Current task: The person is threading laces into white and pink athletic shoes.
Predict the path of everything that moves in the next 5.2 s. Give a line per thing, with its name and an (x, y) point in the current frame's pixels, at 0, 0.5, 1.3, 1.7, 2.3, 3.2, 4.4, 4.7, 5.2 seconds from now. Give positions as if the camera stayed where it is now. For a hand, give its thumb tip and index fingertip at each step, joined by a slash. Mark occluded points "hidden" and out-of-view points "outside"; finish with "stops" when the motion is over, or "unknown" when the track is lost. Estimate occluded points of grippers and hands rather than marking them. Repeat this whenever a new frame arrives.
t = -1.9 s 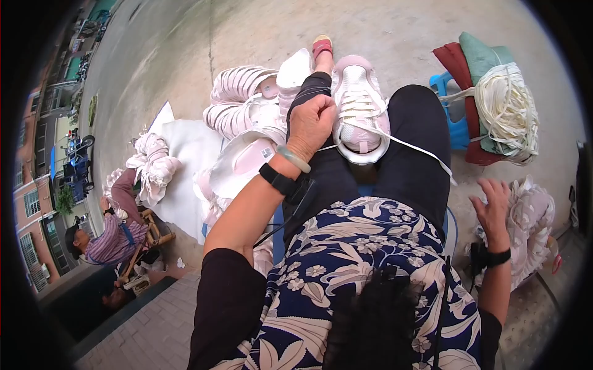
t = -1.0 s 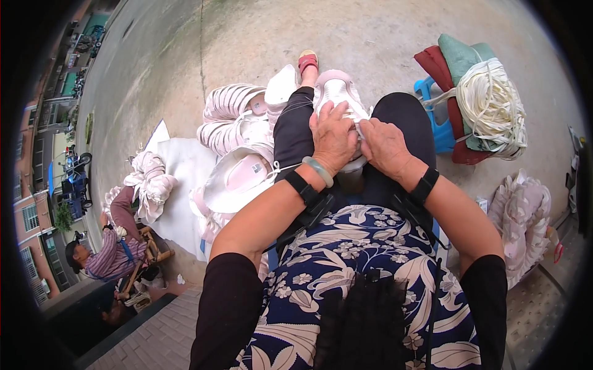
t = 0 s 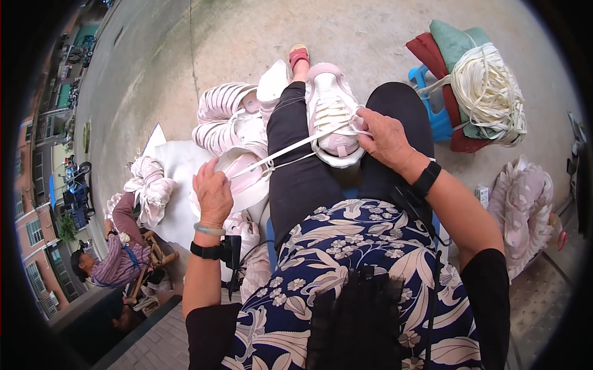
left hand: (226, 184)/(224, 181) (287, 147)/(283, 135) unknown
right hand: (362, 136)/(358, 114) (368, 112)/(368, 103) (356, 114)/(355, 119) (363, 103)/(361, 102) (356, 124)/(357, 116) (356, 133)/(353, 113) (364, 131)/(368, 125) (370, 136)/(373, 126) (416, 124)/(414, 122)

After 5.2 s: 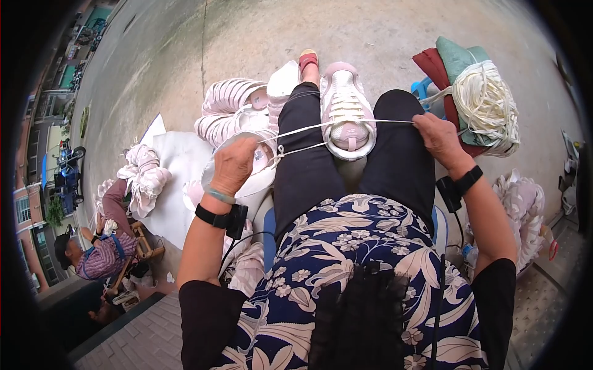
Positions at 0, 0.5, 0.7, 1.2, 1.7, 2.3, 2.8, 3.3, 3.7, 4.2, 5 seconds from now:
white shoelace: (347, 117) (346, 118) (347, 118) (346, 115) (345, 112) (346, 113) (346, 112) (347, 110) (348, 109) (346, 105) (345, 112)
left hand: (254, 148)/(255, 145) (209, 156)/(205, 162) (256, 156)/(254, 165) (325, 122)/(325, 126) (314, 119)/(315, 124) (320, 123)/(318, 124) (319, 121)/(319, 118) (321, 120)/(321, 118) (329, 118)/(325, 113) (333, 136)/(325, 119) (326, 131)/(328, 120)
right hand: (420, 125)/(419, 124) (471, 142)/(472, 141) (449, 139)/(449, 147) (372, 124)/(371, 126) (376, 115)/(375, 115) (376, 115)/(374, 114) (370, 119)/(373, 112) (369, 133)/(379, 128) (369, 132)/(378, 127) (342, 130)/(335, 131) (355, 137)/(360, 147)

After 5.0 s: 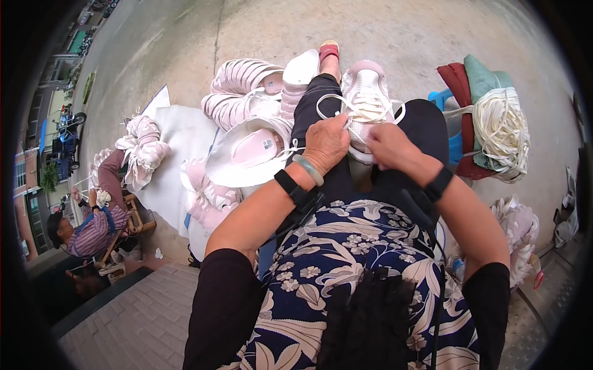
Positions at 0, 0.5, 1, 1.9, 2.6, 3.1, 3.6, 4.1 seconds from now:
left hand: (345, 130)/(348, 119) (334, 113)/(324, 104) (329, 106)/(329, 108) (346, 112)/(346, 114) (375, 133)/(376, 129) (380, 130)/(378, 137) (296, 156)/(295, 162) (250, 140)/(252, 138)
right hand: (373, 141)/(377, 151) (430, 161)/(430, 166) (432, 156)/(432, 157) (451, 160)/(453, 161) (393, 135)/(395, 128) (389, 132)/(392, 129) (427, 119)/(422, 116) (425, 125)/(423, 123)

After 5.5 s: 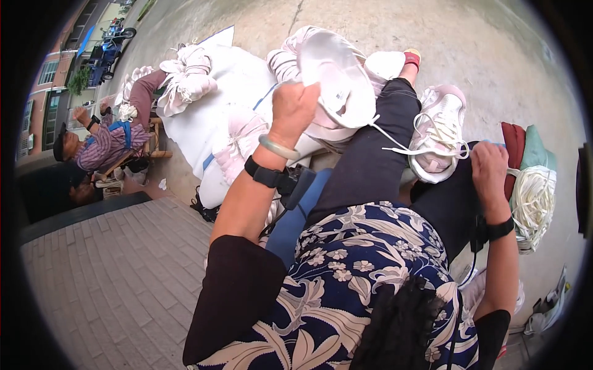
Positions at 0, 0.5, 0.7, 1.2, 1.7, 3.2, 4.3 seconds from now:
white and pink shoe upper: (335, 79) (389, 58) (378, 68) (372, 71) (428, 86) (462, 106) (447, 119)
stack of nested white and pink shoe uppers: (324, 132) (324, 132) (324, 132) (341, 100) (373, 75) (384, 78) (353, 88)
left hand: (315, 86)/(311, 100) (391, 77)/(373, 92) (362, 128)/(347, 144) (328, 104)/(332, 116) (351, 55)/(345, 65) (355, 104)/(364, 119) (286, 79)/(299, 86)
right hand: (473, 158)/(474, 151) (363, 123)/(374, 123) (370, 112)/(375, 117) (371, 114)/(378, 121) (444, 88)/(435, 82) (487, 95)/(482, 87) (471, 115)/(456, 99)

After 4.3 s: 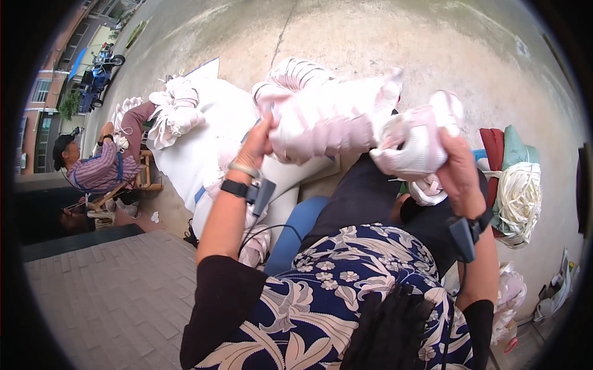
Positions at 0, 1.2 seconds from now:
white and pink shoe upper: (417, 139) (385, 133)
stack of nested white and pink shoe uppers: (332, 118) (317, 133)
left hand: (270, 116)/(282, 121) (350, 166)/(354, 152)
right hand: (441, 130)/(426, 118) (400, 136)/(385, 137)

